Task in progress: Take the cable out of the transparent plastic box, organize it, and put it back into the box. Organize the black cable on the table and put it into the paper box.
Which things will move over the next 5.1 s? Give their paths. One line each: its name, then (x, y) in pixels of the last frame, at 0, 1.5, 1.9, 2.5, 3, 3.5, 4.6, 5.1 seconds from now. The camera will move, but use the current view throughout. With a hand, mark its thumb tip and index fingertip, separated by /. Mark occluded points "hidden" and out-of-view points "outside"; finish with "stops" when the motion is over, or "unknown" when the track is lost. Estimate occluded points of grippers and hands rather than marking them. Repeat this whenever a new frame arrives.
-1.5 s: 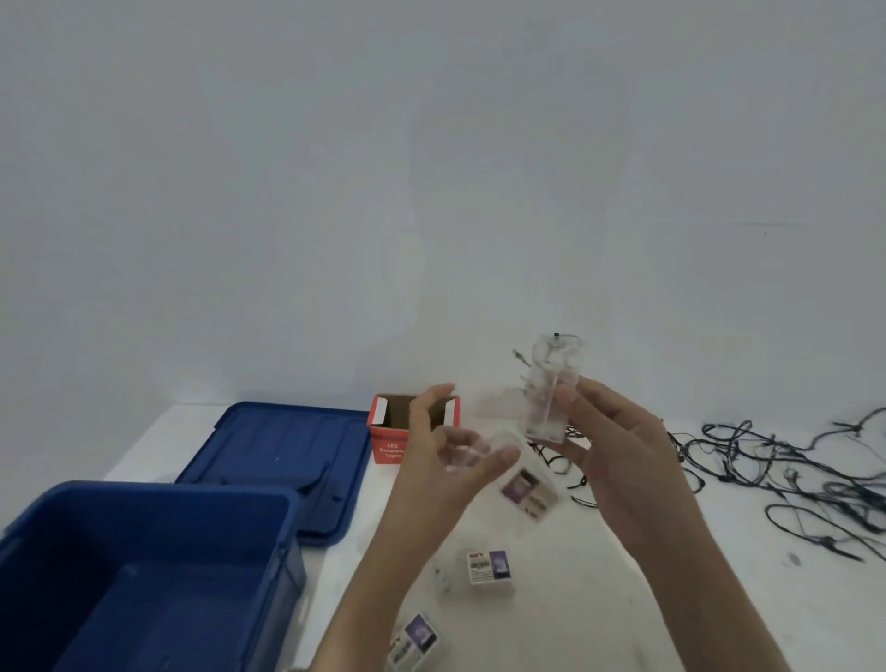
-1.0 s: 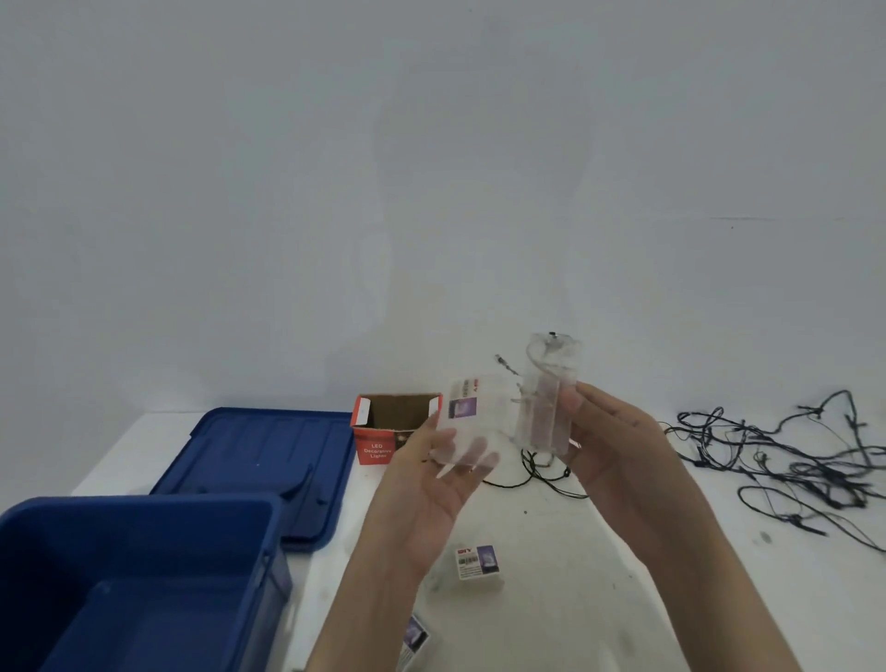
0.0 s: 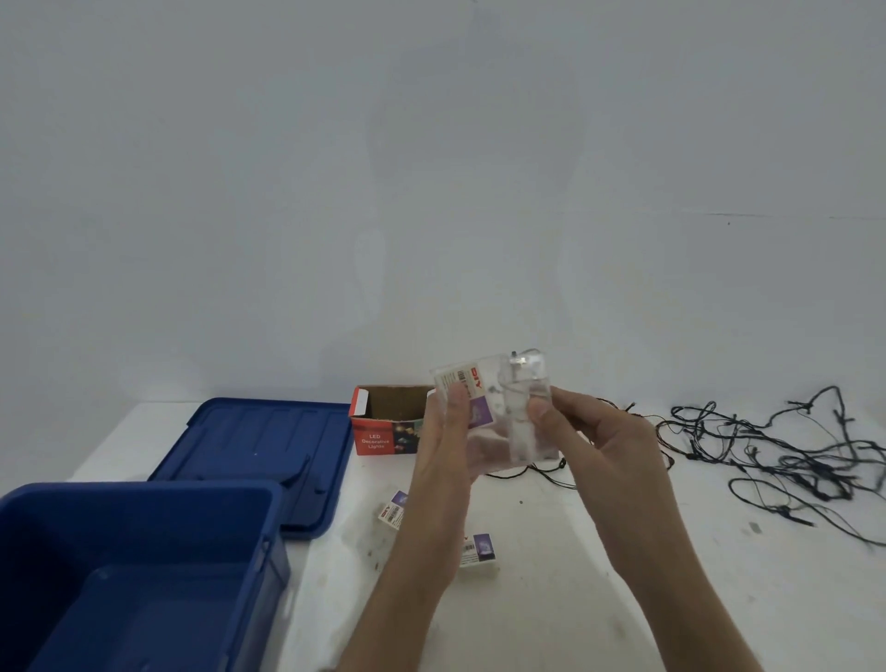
clear plastic box with purple label: (487, 413) (488, 413) (484, 412) (498, 406) (498, 443) (469, 476) (416, 473) (416, 473)
clear battery pack with thin wire: (526, 409) (504, 435) (498, 437) (512, 423) hidden hidden hidden hidden
thin black cable: (554, 471) (554, 471) (554, 471) (554, 471) (554, 471) (554, 471) (584, 428) (701, 470)
left hand: (478, 372)/(491, 364) (475, 382)/(493, 373) (471, 384)/(490, 375) (491, 397)/(508, 386) (494, 468)/(493, 385) (456, 486)/(446, 428) (472, 467)/(475, 452) (578, 479)/(579, 450)
right hand: (529, 401)/(519, 389) (548, 417)/(540, 391) (534, 436)/(513, 385) (480, 469)/(533, 349) (522, 478)/(512, 376) (481, 498)/(483, 452) (524, 457)/(515, 435) (623, 480)/(618, 480)

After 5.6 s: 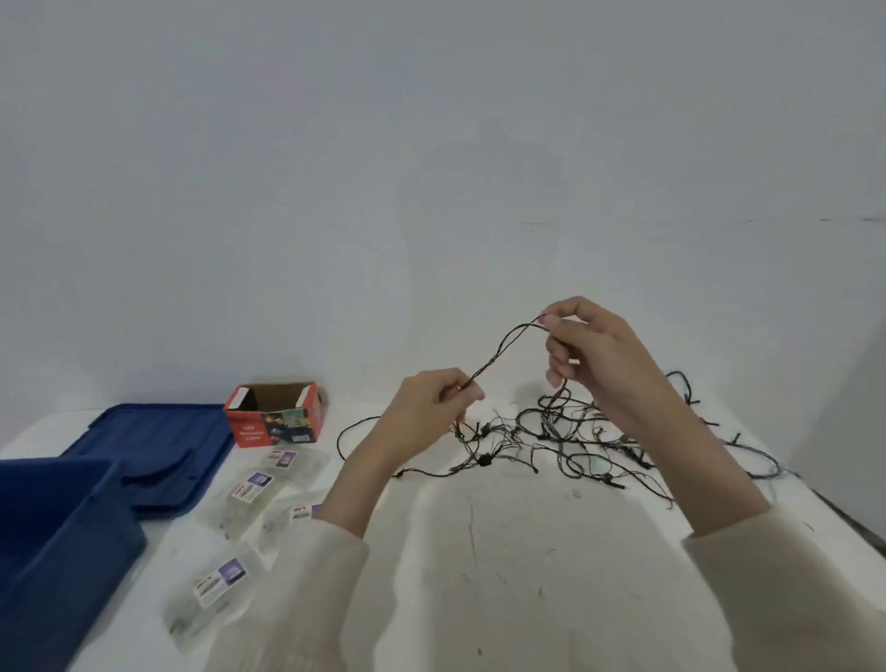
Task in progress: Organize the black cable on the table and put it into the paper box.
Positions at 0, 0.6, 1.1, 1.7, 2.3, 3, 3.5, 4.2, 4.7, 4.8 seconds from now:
thin black cable: (485, 423) (609, 434) (606, 516) (654, 584) (691, 643) outside (699, 645) (727, 655) outside (736, 646)
left hand: (478, 385)/(483, 399) (621, 203)/(649, 210) (546, 313)/(562, 332) (592, 263)/(586, 273) (498, 304)/(494, 314) (521, 473)/(509, 468) (501, 521)/(494, 520) (499, 520)/(499, 510) (514, 406)/(511, 422) (535, 368)/(543, 380)
right hand: (544, 322)/(542, 325) (563, 316)/(550, 314) (661, 227)/(647, 249) (637, 252)/(634, 297) (669, 295)/(653, 326) (619, 441)/(605, 475) (619, 448)/(597, 472) (602, 455)/(591, 489) (616, 440)/(602, 474) (622, 394)/(592, 424)

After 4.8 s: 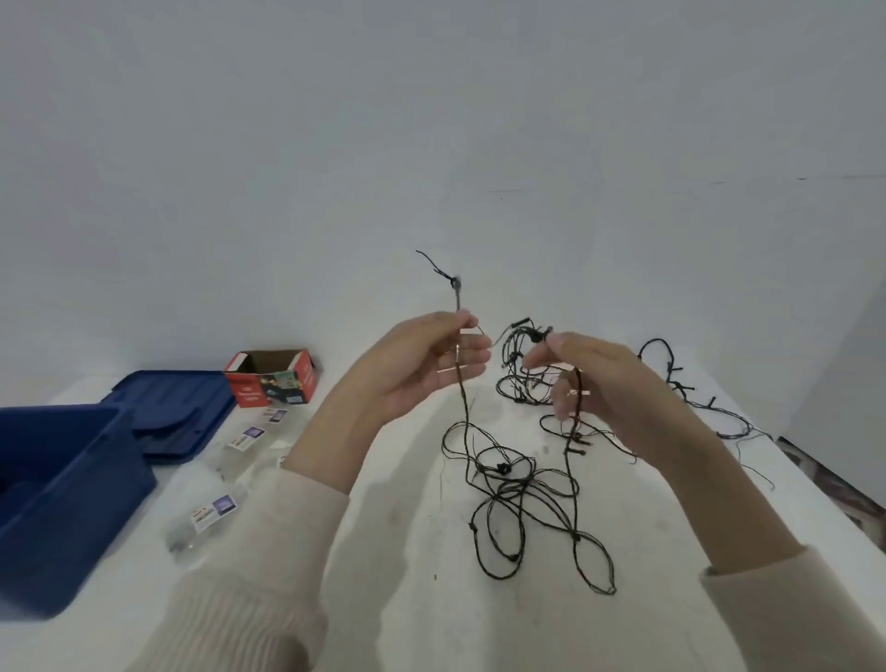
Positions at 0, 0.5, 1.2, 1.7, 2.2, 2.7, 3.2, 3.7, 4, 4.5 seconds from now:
thin black cable: (519, 482) (514, 472) (509, 377) (480, 292) (494, 261) (548, 248) (486, 260) (431, 279) (450, 287) (463, 298)
left hand: (473, 316)/(477, 326) (497, 262)/(517, 258) (304, 221)/(324, 229) (418, 79)/(469, 134) (492, 111)/(500, 125) (435, 206)/(447, 220) (494, 130)/(497, 165) (460, 10)/(445, 45) outside (454, 276)/(455, 233)
right hand: (547, 337)/(520, 364) (506, 314)/(496, 352) (572, 326)/(565, 344) (434, 104)/(429, 116) outside/(416, 46) outside outside (512, 33)/(433, 27) outside outside/(424, 14)

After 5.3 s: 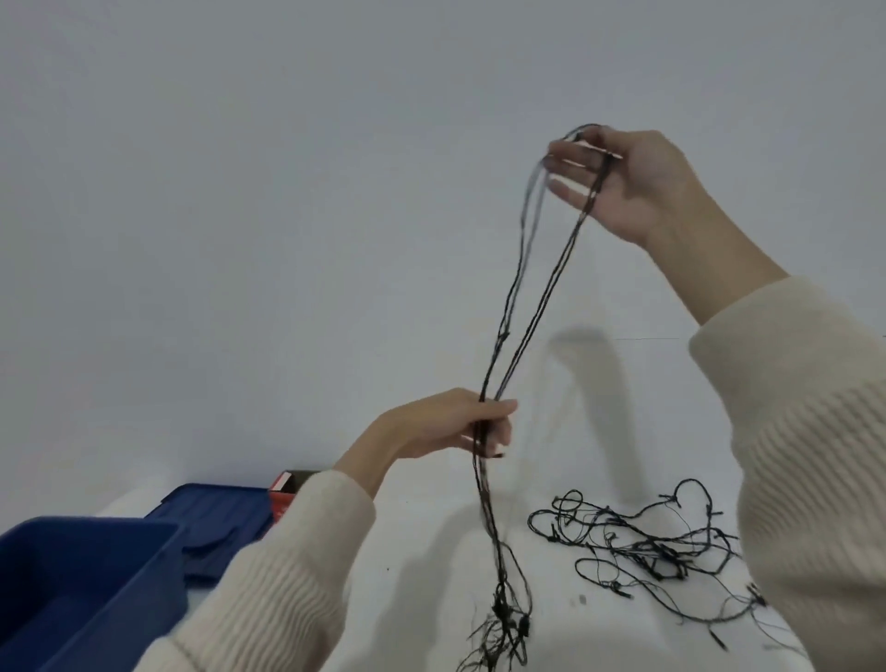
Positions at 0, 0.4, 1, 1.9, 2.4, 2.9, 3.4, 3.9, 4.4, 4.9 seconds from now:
thin black cable: (496, 402) (426, 375) (415, 440) (440, 462) (420, 488) (379, 471) (295, 474) (288, 494) (315, 464) (325, 455)
left hand: (518, 403)/(506, 440) (442, 346)/(425, 373) (451, 349)/(425, 351) (489, 390)/(470, 367) (455, 445)/(441, 475) (365, 408)/(376, 421) (293, 400)/(283, 419) (305, 413)/(310, 444) (320, 415)/(339, 425) (310, 436)/(318, 441)
right hand: (589, 137)/(580, 135) (654, 262)/(636, 254) (552, 448)/(552, 448) (435, 335)/(433, 357) (477, 356)/(473, 390) (406, 500)/(405, 517) (320, 478)/(327, 451) (303, 457)/(296, 479) (282, 472)/(325, 406) (337, 462)/(340, 472)

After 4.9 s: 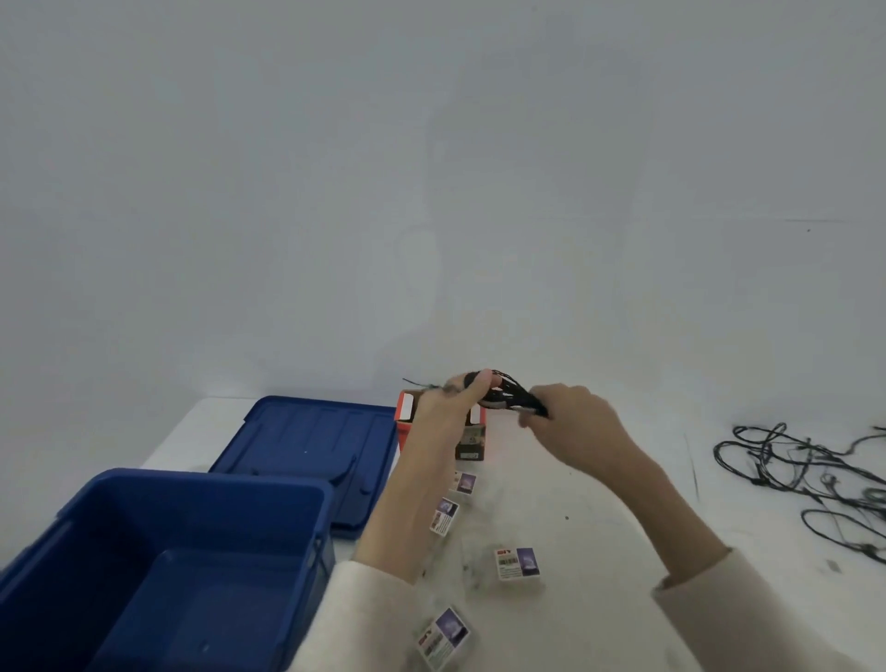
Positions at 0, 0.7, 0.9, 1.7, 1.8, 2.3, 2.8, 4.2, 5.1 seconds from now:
thin black cable: (509, 396) (484, 399) (482, 415) (432, 377) (469, 377) (719, 526) (753, 576) hidden (732, 532)
black string lights: (810, 478) (810, 478) (810, 478) (810, 478) (810, 478) (810, 478) (810, 478) outside outside
red cardboard box: (440, 427) (440, 427) (440, 427) (491, 411) (523, 432) (641, 557) (690, 572) (667, 514) (775, 574)
left hand: (490, 371)/(500, 378) (517, 356)/(491, 334) (511, 369)/(519, 369) (427, 346)/(429, 349) (457, 345)/(459, 346) (695, 506)/(694, 491) (678, 562)/(699, 567) (651, 517)/(649, 497) outside
right hand: (525, 406)/(526, 418) (480, 389)/(457, 397) (472, 391)/(463, 395) (518, 425)/(513, 428) (554, 447)/(546, 449) (701, 572)/(686, 576) (714, 579)/(694, 561) (877, 543)/(844, 522) outside

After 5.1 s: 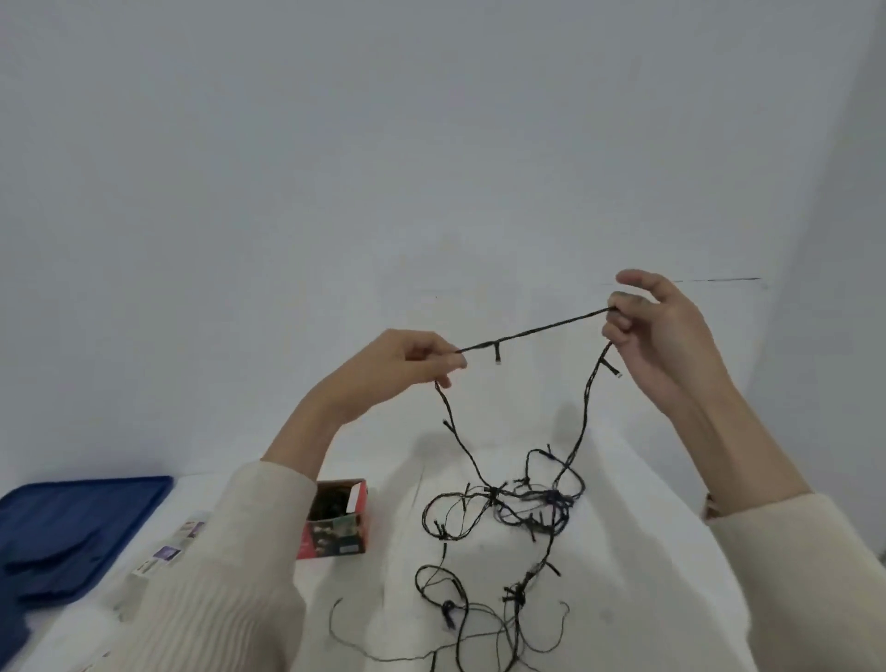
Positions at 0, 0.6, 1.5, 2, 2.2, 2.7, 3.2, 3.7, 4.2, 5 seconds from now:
black string lights: (515, 485) (529, 442) (537, 431) (514, 434) (536, 446) (482, 450) (500, 480) (506, 474) (527, 461) (459, 451)
left hand: (462, 355)/(464, 367) (444, 376)/(447, 402) (397, 338)/(402, 347) (476, 248)/(449, 274) (416, 278)/(411, 298) (398, 254)/(410, 225) (429, 268)/(433, 300) (382, 350)/(385, 380) (426, 345)/(420, 365) (415, 223)/(411, 205)
right hand: (614, 308)/(617, 279) (648, 133)/(649, 133) (593, 182)/(580, 209) (562, 144)/(580, 169) (569, 185)/(564, 227) (525, 171)/(546, 206) (441, 290)/(442, 285) (533, 233)/(534, 240) (557, 206)/(563, 234) (432, 223)/(456, 258)

